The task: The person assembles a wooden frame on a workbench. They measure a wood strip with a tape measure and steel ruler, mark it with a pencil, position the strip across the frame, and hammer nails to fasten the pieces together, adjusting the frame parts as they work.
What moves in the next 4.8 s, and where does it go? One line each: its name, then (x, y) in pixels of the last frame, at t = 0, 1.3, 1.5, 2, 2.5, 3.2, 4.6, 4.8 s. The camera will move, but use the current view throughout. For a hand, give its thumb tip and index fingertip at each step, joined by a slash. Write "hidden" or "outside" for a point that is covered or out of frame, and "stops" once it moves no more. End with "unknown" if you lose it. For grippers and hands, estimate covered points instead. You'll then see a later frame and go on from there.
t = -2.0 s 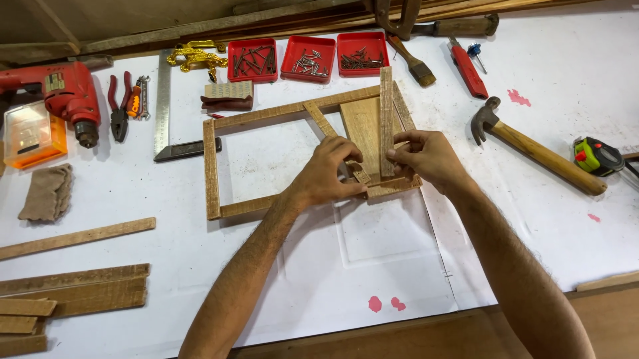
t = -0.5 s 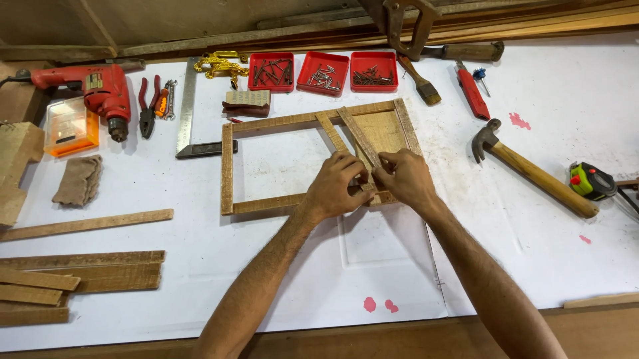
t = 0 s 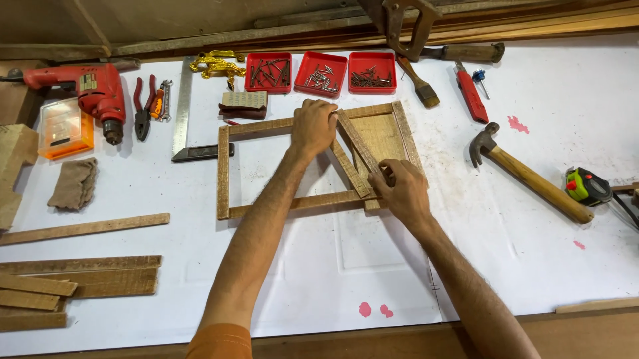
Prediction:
rectangular wooden frame: (324, 156) (324, 156) (324, 156) (324, 156) (324, 156) (324, 156) (350, 184) (359, 188)
short wood strip: (361, 150) (362, 145) (361, 147) (365, 147) (362, 146) (362, 146) (395, 192) (395, 192)
left hand: (337, 116)/(337, 106) (341, 143)/(336, 122) (347, 157)/(330, 148) (354, 157)/(349, 147) (363, 158)/(363, 145) (364, 158)/(362, 145) (360, 180)/(353, 180) (376, 181)/(363, 177)
right hand: (372, 177)/(382, 170) (383, 188)/(382, 177) (383, 188)/(382, 177) (386, 185)/(385, 177) (384, 186)/(384, 177) (385, 188)/(384, 179) (441, 214)/(439, 213) (466, 210)/(468, 210)

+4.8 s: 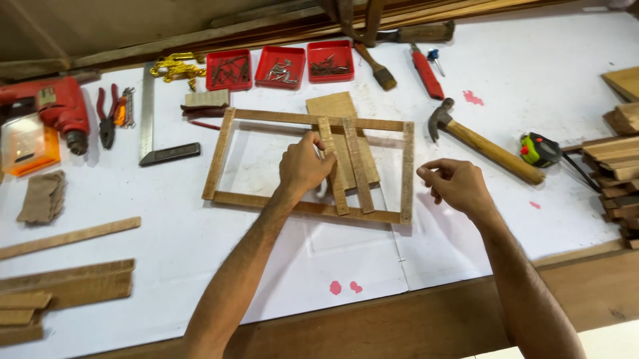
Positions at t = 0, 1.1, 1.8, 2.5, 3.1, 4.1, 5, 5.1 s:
short wood strip: (357, 166) (357, 166) (357, 166) (357, 166) (357, 166) (357, 166) (397, 152) (405, 152)
black and green tape measure: (539, 150) (398, 131) (375, 125) (375, 127) (375, 128) (374, 126) (451, 111) (474, 119)
left hand: (337, 156)/(325, 154) (380, 125)/(383, 117) (323, 115)/(322, 113) (323, 115)/(323, 113) (323, 114)/(323, 113) (341, 127)/(337, 111) (400, 108)/(398, 89) (419, 106)/(422, 95)
right hand: (422, 173)/(425, 173) (380, 144)/(391, 116) (356, 134)/(365, 119) (357, 136)/(366, 118) (357, 134)/(364, 118) (357, 132)/(364, 120) (427, 118)/(438, 111) (454, 117)/(466, 111)

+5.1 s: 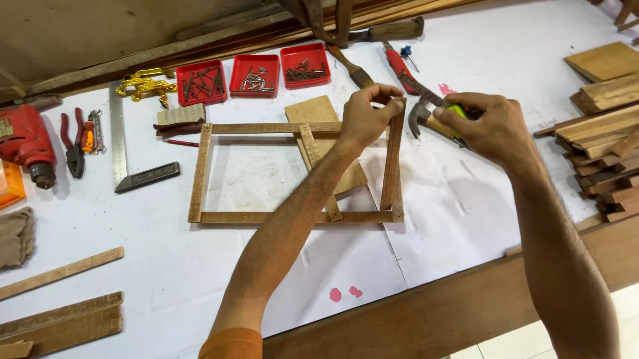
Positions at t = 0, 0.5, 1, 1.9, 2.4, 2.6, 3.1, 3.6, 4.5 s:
short wood strip: (392, 155) (454, 190) (434, 189) stops
black and green tape measure: (456, 116) (479, 151) (377, 186) (349, 204) (352, 209) (353, 208) (353, 208) (352, 208) (354, 218)
left hand: (402, 106)/(404, 95) (433, 147)/(422, 134) (305, 178)/(309, 170) (291, 206)/(296, 201) (293, 206)/(296, 203) (293, 206)/(296, 203) (293, 207)/(296, 204) (293, 208)/(296, 204) (291, 217)/(292, 212)
right hand: (438, 116)/(449, 109) (461, 150)/(470, 148) (358, 196)/(366, 184) (335, 220)/(339, 203) (340, 222)/(341, 202) (339, 221)/(341, 201) (339, 221)/(341, 202) (340, 220)/(341, 202) (340, 232)/(343, 210)

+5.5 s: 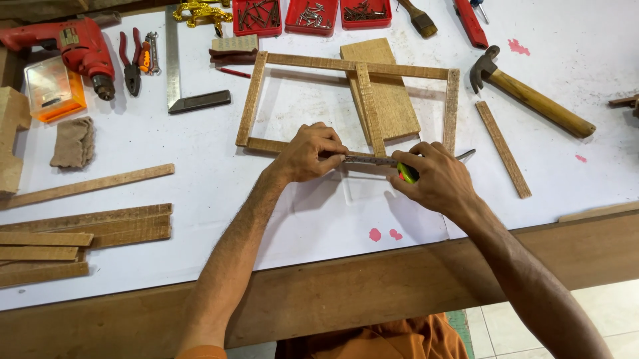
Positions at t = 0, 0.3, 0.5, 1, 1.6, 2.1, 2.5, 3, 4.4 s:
black and green tape measure: (407, 173) (418, 117) (418, 85) (414, 76) (432, 85) (432, 87) (425, 86) (374, 68) (406, 70)
red pencil: (235, 72) (235, 72) (235, 72) (235, 72) (235, 72) (235, 72) (235, 72) (235, 72) (354, 41)
left hand: (343, 159)/(345, 156) (354, 106)/(356, 105) (357, 72)/(359, 72) (355, 68)/(357, 66) (357, 68)/(358, 66) (359, 67)/(360, 67) (365, 71)/(365, 68) (325, 53)/(323, 50) (355, 38)/(357, 35)
right hand: (391, 180)/(396, 160) (399, 129)/(407, 111) (399, 97)/(407, 80) (397, 88)/(404, 77) (416, 98)/(420, 80) (417, 94)/(420, 79) (408, 94)/(414, 80) (355, 76)/(362, 63) (381, 69)/(387, 66)

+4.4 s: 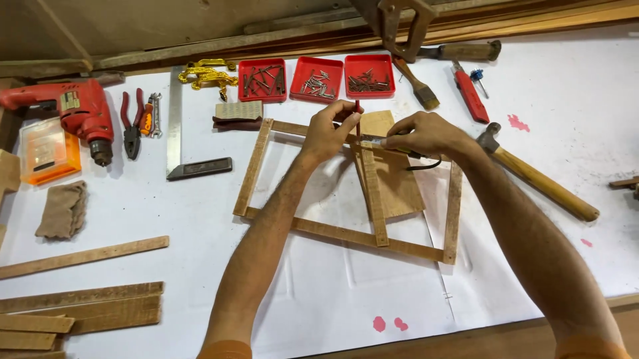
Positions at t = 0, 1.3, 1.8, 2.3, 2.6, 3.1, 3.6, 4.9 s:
black and green tape measure: (411, 147) (418, 148) (451, 153) (447, 156) (445, 157) (446, 157) (445, 157) (454, 146)
red pencil: (357, 120) (371, 126) (368, 131) (366, 128) (370, 124) (386, 136) (387, 143) (380, 130)
left hand: (358, 117)/(360, 112) (376, 133)/(378, 125) (374, 136)/(377, 129) (376, 135)/(377, 127) (377, 133)/(375, 126) (388, 143)/(389, 133) (387, 150)/(389, 140) (377, 133)/(379, 125)
right hand: (386, 146)/(392, 139) (391, 144)/(396, 141) (434, 155)/(437, 158) (430, 157)/(436, 155) (431, 158)/(437, 155) (430, 158)/(436, 156) (430, 156)/(435, 155) (438, 147)/(442, 146)

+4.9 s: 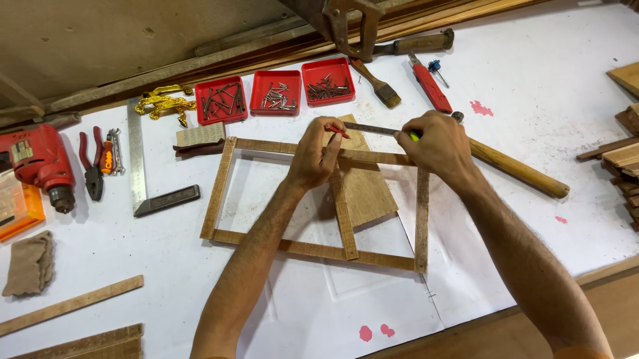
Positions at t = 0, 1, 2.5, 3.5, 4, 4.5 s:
black and green tape measure: (416, 136) (217, 206) hidden (100, 231) stops
red pencil: (338, 131) (126, 198) hidden (217, 161) (363, 144) (420, 148)
steel try square with black handle: (137, 170) (137, 170) (98, 164) (277, 150) (407, 210) (372, 181)
left hand: (337, 134)/(338, 126) (132, 205)/(136, 203) (73, 215)/(44, 211) (228, 160)/(220, 141) (366, 152)/(373, 139) (335, 127)/(331, 118)
right hand: (401, 139)/(405, 137) (168, 214)/(193, 205) (91, 210)/(83, 192) (262, 151)/(249, 128) (373, 145)/(362, 136) (396, 160)/(412, 141)

